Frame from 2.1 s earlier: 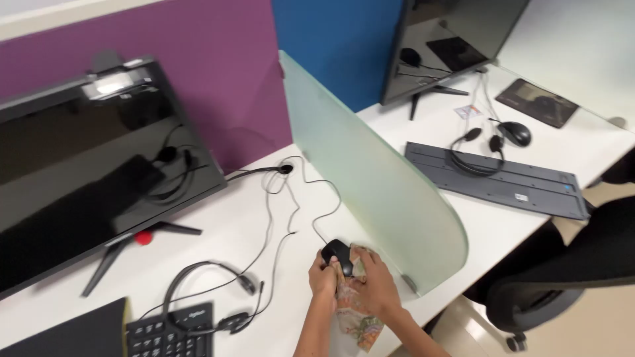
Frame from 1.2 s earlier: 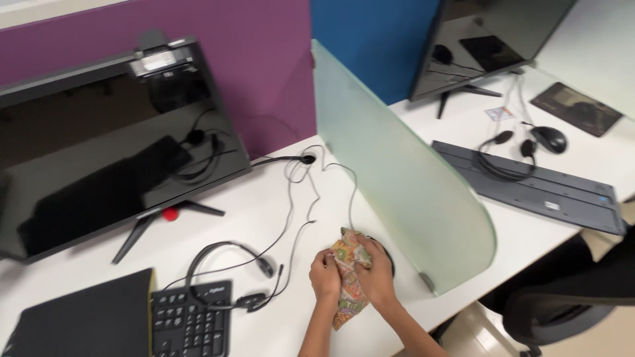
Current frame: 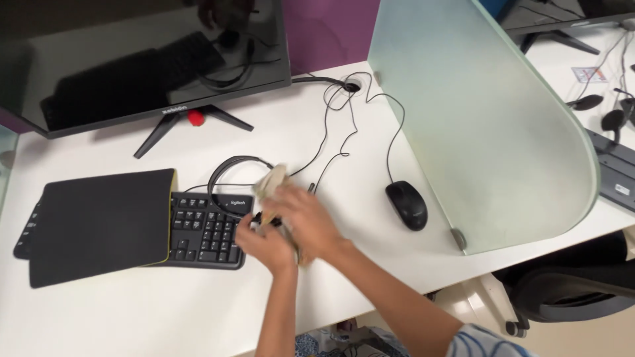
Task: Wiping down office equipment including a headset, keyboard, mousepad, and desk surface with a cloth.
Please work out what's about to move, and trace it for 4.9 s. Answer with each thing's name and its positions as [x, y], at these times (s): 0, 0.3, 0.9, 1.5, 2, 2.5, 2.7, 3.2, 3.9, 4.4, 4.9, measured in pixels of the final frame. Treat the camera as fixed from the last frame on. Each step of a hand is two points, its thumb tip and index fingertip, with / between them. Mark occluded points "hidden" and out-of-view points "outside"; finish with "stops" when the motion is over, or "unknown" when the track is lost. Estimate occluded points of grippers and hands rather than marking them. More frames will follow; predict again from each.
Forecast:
floral patterned cloth: [272, 193] [290, 225] [295, 184] [297, 136] [314, 142] [362, 91] [317, 109] [336, 110] [317, 124] [316, 89] [302, 90]
black headset with microphone: [241, 188] [267, 176] [250, 143] [248, 112] [271, 100] [302, 142] [282, 89] [294, 97] [277, 85] [260, 131] [297, 139]
left hand: [265, 227]/[252, 218] [260, 219]/[275, 215] [284, 180]/[279, 159] [294, 150]/[290, 123] [291, 155]/[296, 133] [296, 154]/[304, 134] [315, 154]/[322, 137] [332, 172]/[332, 150] [298, 132]/[311, 130] [294, 114]/[300, 104] [296, 116]/[306, 139]
right hand: [295, 215]/[269, 196] [299, 232]/[274, 202] [314, 183]/[285, 155] [303, 145]/[296, 133] [335, 110]/[324, 101] [395, 27]/outside [320, 105]/[331, 56] [355, 51]/[356, 29] [333, 98]/[333, 57] [324, 102]/[315, 55] [298, 95]/[295, 85]

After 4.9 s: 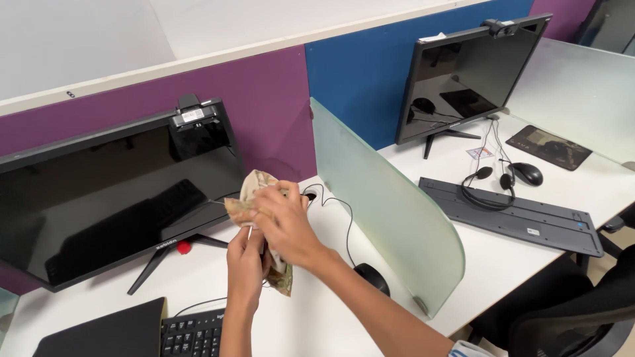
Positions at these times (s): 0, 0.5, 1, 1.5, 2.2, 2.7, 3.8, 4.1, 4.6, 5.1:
floral patterned cloth: [257, 210] [265, 240] [251, 242] [257, 229] [272, 228] [262, 245] [275, 241] [226, 224] [201, 218] [193, 263]
black headset with microphone: [260, 243] [247, 247] [264, 274] [249, 244] [247, 240] [247, 250] [246, 247] [244, 285] [234, 277] [244, 233]
left hand: [257, 227]/[268, 241] [257, 237]/[261, 238] [235, 233]/[245, 261] [236, 235]/[255, 241] [232, 242]/[251, 251] [238, 240]/[249, 252] [243, 243]/[250, 260] [211, 246]/[228, 255] [194, 245]/[212, 257] [187, 262]/[202, 249]
right hand: [254, 214]/[253, 208] [259, 207]/[255, 207] [247, 225]/[237, 218] [255, 213]/[251, 207] [258, 196]/[261, 190] [255, 216]/[250, 200] [251, 184]/[261, 188] [224, 192]/[223, 181] [203, 229]/[192, 206] [193, 283]/[189, 254]

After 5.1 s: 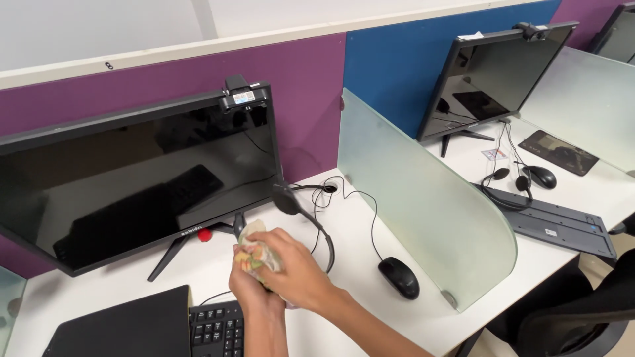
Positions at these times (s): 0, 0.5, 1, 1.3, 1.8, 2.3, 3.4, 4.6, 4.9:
floral patterned cloth: [256, 252] [272, 259] [286, 224] [296, 222] [304, 200] [288, 204] [282, 189] [300, 207] [332, 195]
black headset with microphone: [293, 223] [290, 222] [266, 243] [265, 240] [261, 229] [264, 223] [240, 190] [235, 205] [256, 194]
left hand: [235, 250]/[249, 237] [237, 248]/[250, 237] [241, 237]/[255, 226] [225, 228]/[238, 221] [214, 225]/[226, 214] [235, 208]/[242, 199] [273, 214]/[269, 207] [255, 192]/[239, 190] [270, 189]/[248, 176]
right hand: [257, 272]/[250, 242] [282, 272]/[270, 253] [284, 227]/[291, 219] [295, 222]/[297, 216] [307, 199]/[306, 190] [286, 201]/[289, 198] [285, 184]/[289, 199] [302, 200]/[306, 190] [344, 169]/[335, 173]

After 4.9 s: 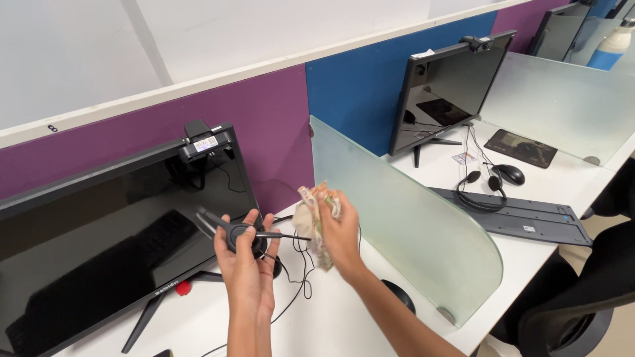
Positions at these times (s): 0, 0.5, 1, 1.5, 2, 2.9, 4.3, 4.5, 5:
floral patterned cloth: [316, 223] [331, 237] [327, 153] [341, 119] [343, 142] [347, 138] [254, 299] [225, 350] outside
black headset with microphone: [236, 236] [304, 199] [333, 104] [360, 86] [352, 120] [351, 121] [339, 135] stops
black mousepad with yellow underside: [164, 354] [164, 354] [164, 354] [164, 354] [164, 354] [164, 354] [164, 354] [164, 354] outside
left hand: [250, 229]/[226, 218] [299, 230]/[297, 193] [323, 167]/[314, 140] [333, 127]/[334, 105] [330, 159]/[329, 142] [328, 147]/[323, 140] [233, 302]/[230, 285] outside/[198, 334] outside
right hand: [323, 196]/[315, 200] [309, 209]/[303, 205] [318, 150]/[323, 140] [340, 116]/[343, 106] [338, 139]/[343, 128] [344, 127]/[344, 122] [260, 301]/[242, 279] [230, 353]/[211, 326] outside

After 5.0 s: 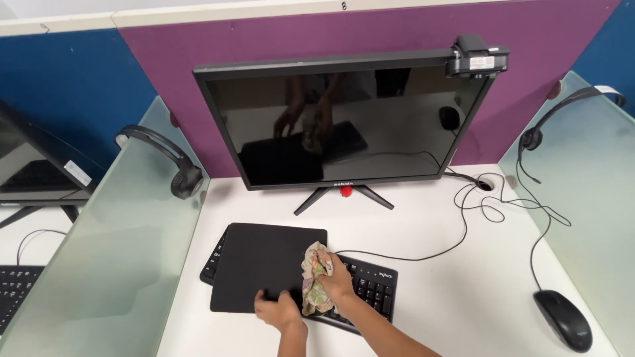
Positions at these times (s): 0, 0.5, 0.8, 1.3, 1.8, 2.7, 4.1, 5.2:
floral patterned cloth: [316, 278] [310, 272] [306, 257] [307, 161] [309, 176] [289, 244] [312, 188] [296, 197]
black mousepad with yellow underside: [268, 268] [266, 258] [267, 234] [341, 238] [341, 253] [316, 224] [335, 241] [296, 191]
left hand: [285, 292]/[262, 292] [273, 281]/[255, 295] [272, 251]/[263, 241] [283, 215]/[328, 198] [280, 223]/[316, 203] [266, 242]/[294, 223] [272, 201]/[315, 184] [265, 209]/[301, 190]
right hand: [320, 277]/[325, 255] [315, 271]/[318, 249] [313, 259]/[310, 235] [301, 190]/[300, 166] [300, 200]/[299, 173] [289, 270]/[278, 244] [311, 194]/[301, 172] [302, 215]/[297, 189]

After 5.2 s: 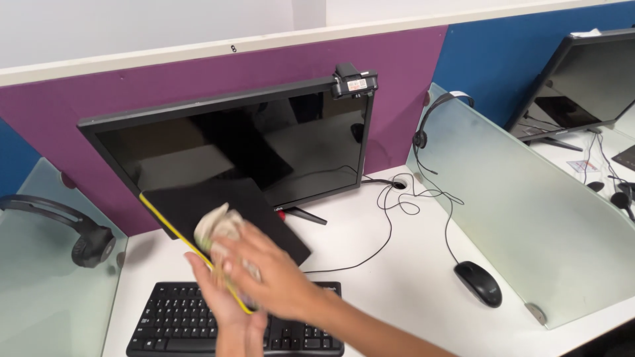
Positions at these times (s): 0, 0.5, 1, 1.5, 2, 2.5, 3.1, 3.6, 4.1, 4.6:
floral patterned cloth: [222, 236] [252, 225] [241, 223] [280, 200] [229, 234] [311, 247] [396, 247] [411, 250] [403, 240] [419, 253]
black mousepad with yellow underside: [226, 228] [212, 225] [211, 248] [210, 275] [216, 246] [270, 255] [331, 264] [368, 256] [386, 235] [403, 232]
left hand: [191, 257]/[230, 227] [203, 274]/[234, 249] unknown
right hand: [232, 254]/[223, 227] [248, 225]/[240, 213] [236, 253]/[232, 222] [279, 232]/[273, 196] [227, 275]/[215, 240] [308, 250]/[307, 228] [392, 260]/[395, 229] [411, 268]/[405, 243] [400, 264]/[401, 242] [424, 269]/[409, 243]

